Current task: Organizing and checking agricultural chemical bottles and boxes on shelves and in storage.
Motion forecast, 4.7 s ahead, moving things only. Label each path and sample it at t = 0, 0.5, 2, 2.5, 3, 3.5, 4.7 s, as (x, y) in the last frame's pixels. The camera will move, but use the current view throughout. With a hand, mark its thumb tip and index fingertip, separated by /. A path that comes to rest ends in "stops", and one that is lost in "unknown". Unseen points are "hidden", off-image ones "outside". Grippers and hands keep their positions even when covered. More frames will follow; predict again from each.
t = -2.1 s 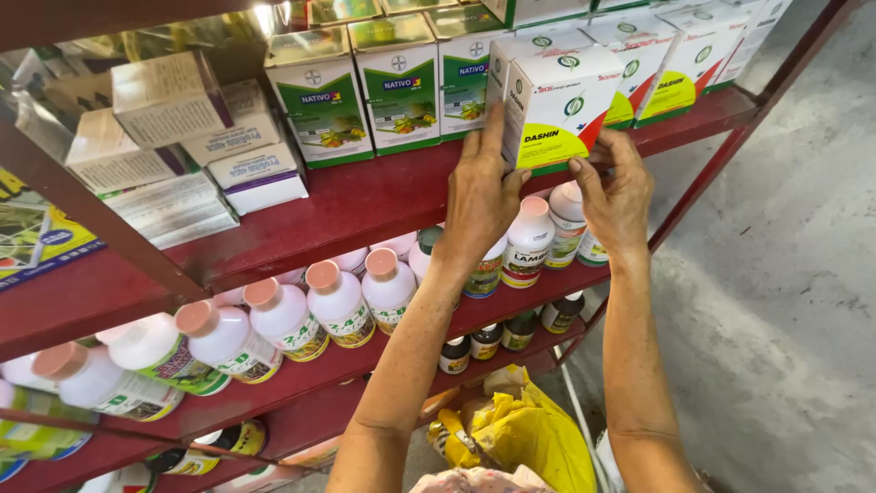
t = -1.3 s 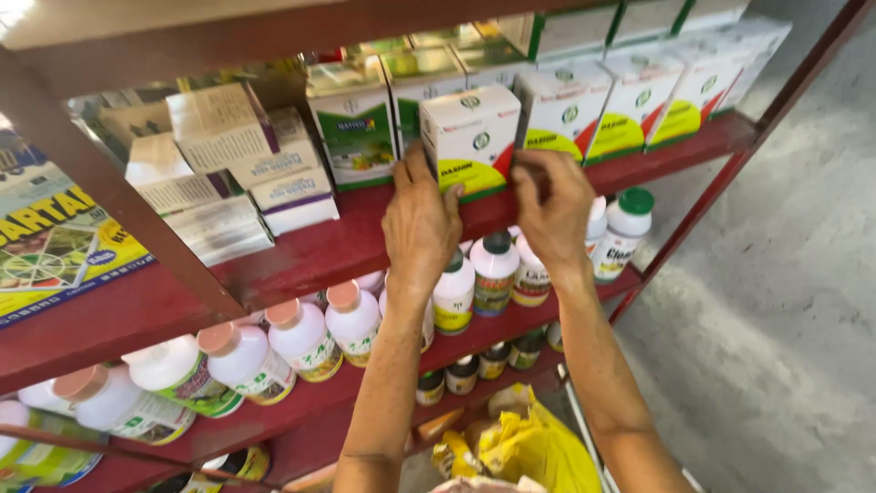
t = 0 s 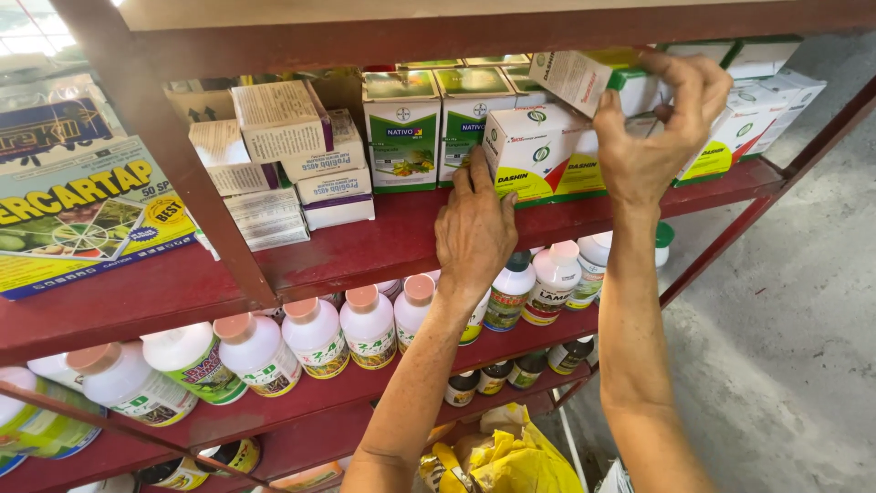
white and yellow Dashin box: (528, 153) hidden (439, 158) (516, 147) (521, 142) (526, 133) (526, 133)
white and yellow Dashin box: (602, 82) (506, 164) (612, 171) (611, 158) (622, 158) stops
white and yellow Dashin box: (698, 53) (698, 53) (698, 53) (698, 53) (698, 53) (722, 46) (709, 63)
left hand: (512, 200)/(472, 146) (437, 223)/(463, 183) (439, 206)/(393, 156) (508, 191)/(476, 135) (530, 177)/(502, 120) (671, 127)/(680, 73) (641, 54)/(629, 53)
right hand: (612, 99)/(652, 69) (480, 250)/(522, 240) (580, 193)/(652, 171) (573, 163)/(643, 140) (682, 126)/(725, 97) (722, 78)/(748, 26) (719, 39)/(727, 19)

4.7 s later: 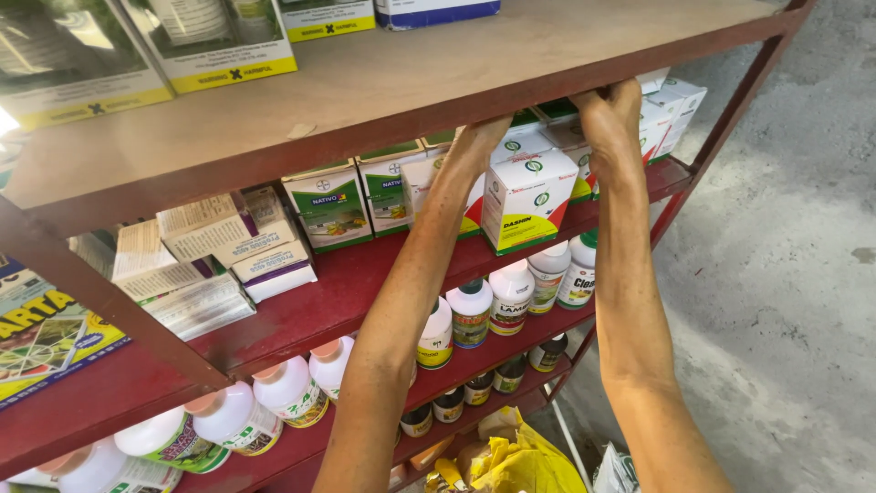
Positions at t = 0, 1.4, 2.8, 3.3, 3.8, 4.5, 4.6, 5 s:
white and yellow Dashin box: (528, 199) (528, 199) (528, 199) (528, 199) (506, 193) (449, 227) (445, 232) (456, 243)
white and yellow Dashin box: (558, 110) (566, 156) (343, 248) (399, 230) (401, 225) (388, 208) (392, 202) (406, 213)
left hand: (519, 95)/(514, 93) (569, 187)/(528, 152) (343, 296)/(292, 256) (393, 277)/(339, 234) (394, 277)/(337, 225) (393, 266)/(360, 227) (399, 272)/(362, 227) (455, 316)/(369, 238)
right hand: (570, 82)/(577, 62) (619, 201)/(619, 191) (376, 302)/(391, 267) (420, 277)/(427, 248) (449, 244)/(520, 202) (404, 293)/(494, 236) (402, 294)/(488, 241) (448, 295)/(491, 228)

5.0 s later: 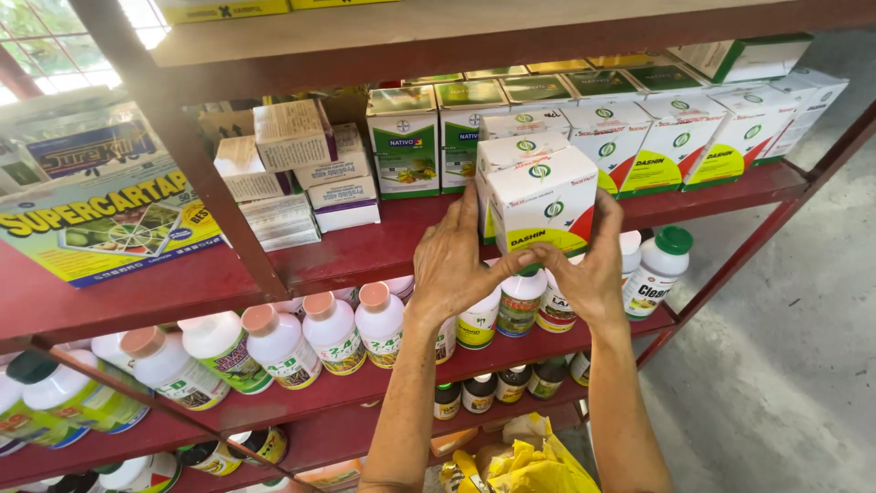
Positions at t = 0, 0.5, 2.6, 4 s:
white and yellow Dashin box: (543, 204) (559, 219) hidden hidden
white and yellow Dashin box: (504, 160) (536, 165) hidden hidden
white and yellow Dashin box: (606, 142) (606, 142) (606, 142) (556, 167)
left hand: (539, 267)/(463, 180) (538, 273)/(480, 183) (604, 41)/(626, 7) (480, 163)/(476, 144)
right hand: (533, 247)/(590, 186) (563, 248)/(586, 203) (747, 26)/(757, 22) (512, 174)/(555, 166)

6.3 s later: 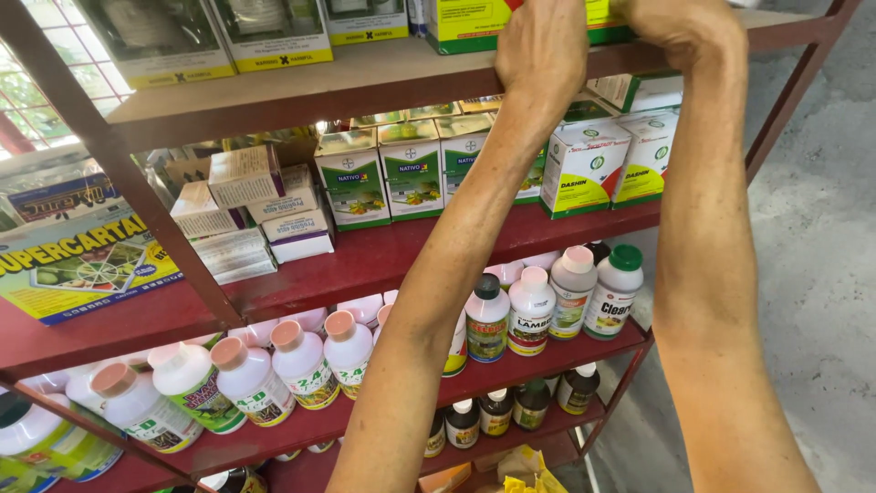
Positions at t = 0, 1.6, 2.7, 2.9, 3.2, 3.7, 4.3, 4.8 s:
white and yellow Dashin box: (584, 167) (584, 167) (587, 171) (583, 167) (583, 170) (557, 177) stops
white and yellow Dashin box: (646, 156) (646, 156) (646, 156) (646, 156) (646, 156) (649, 156) (719, 150) (716, 147)
left hand: (564, 19)/(562, 19) (542, 151)/(556, 115) (571, 214)/(539, 177) (570, 204)/(537, 177) (565, 209)/(528, 173) (551, 204)/(516, 172) stops
right hand: (610, 0)/(617, 3) (723, 105)/(749, 76) (615, 203)/(626, 180) (585, 214)/(580, 196) (597, 204)/(620, 169) (632, 176)/(699, 146) (677, 172)/(768, 140) (689, 174)/(728, 166)

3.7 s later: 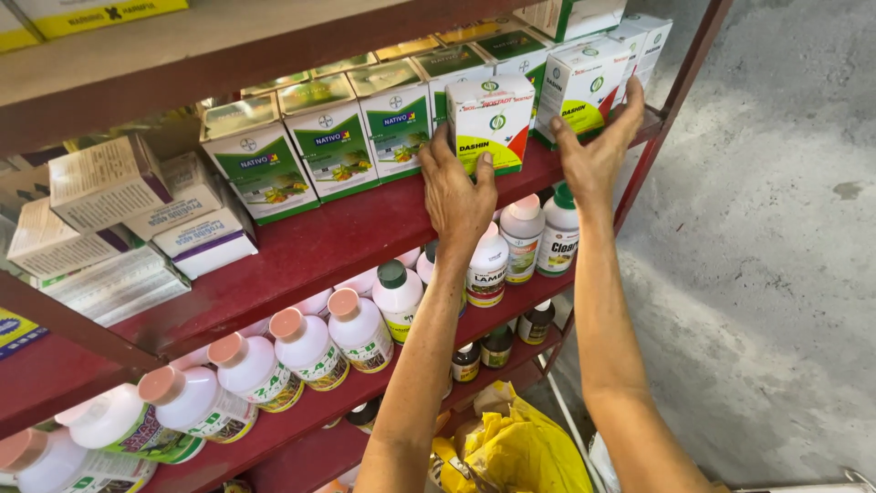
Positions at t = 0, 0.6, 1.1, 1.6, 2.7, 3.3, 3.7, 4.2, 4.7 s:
white and yellow Dashin box: (490, 125) (488, 119) (490, 119) (546, 116) (560, 100) (625, 78) stops
white and yellow Dashin box: (583, 90) (648, 77) (643, 75) (665, 67) stops
white and yellow Dashin box: (575, 16) (575, 16) (575, 16) (575, 16) (561, 15) (546, 66) (562, 87) (537, 109) (539, 107)
left hand: (486, 155)/(442, 122) (492, 156)/(441, 118) (491, 158)/(444, 119) (526, 158)/(501, 114) (548, 140)/(529, 101) (574, 140)/(553, 110) (518, 125)/(524, 119) (525, 152)/(485, 107) (517, 153)/(486, 109)
right hand: (565, 114)/(631, 75) (606, 105)/(693, 63) (618, 107)/(655, 94) (555, 167)/(575, 132) (529, 17)/outside (527, 115)/(581, 82) (549, 138)/(606, 125) (515, 156)/(557, 133) (516, 163)/(563, 126)

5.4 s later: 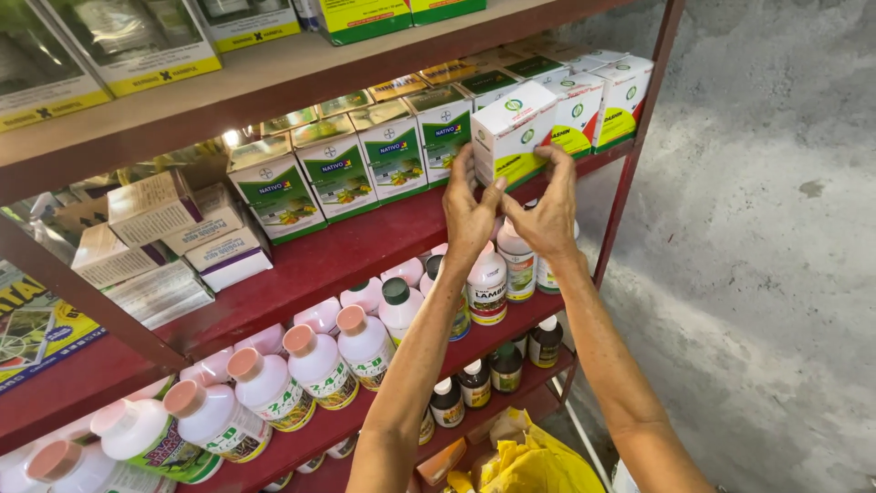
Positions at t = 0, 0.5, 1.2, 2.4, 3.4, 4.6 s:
white and yellow Dashin box: (574, 116) (550, 125) (549, 126) (539, 138) (518, 160) outside
white and yellow Dashin box: (515, 134) (482, 152) (468, 147) (478, 152) (462, 151) hidden
left hand: (506, 181)/(476, 145) (478, 189)/(443, 157) (467, 183)/(431, 160) (477, 190)/(444, 160) (462, 175)/(441, 161) outside
right hand: (502, 190)/(550, 149) (533, 157)/(577, 135) (538, 152)/(574, 129) (538, 161)/(564, 142) (533, 181)/(536, 159) outside

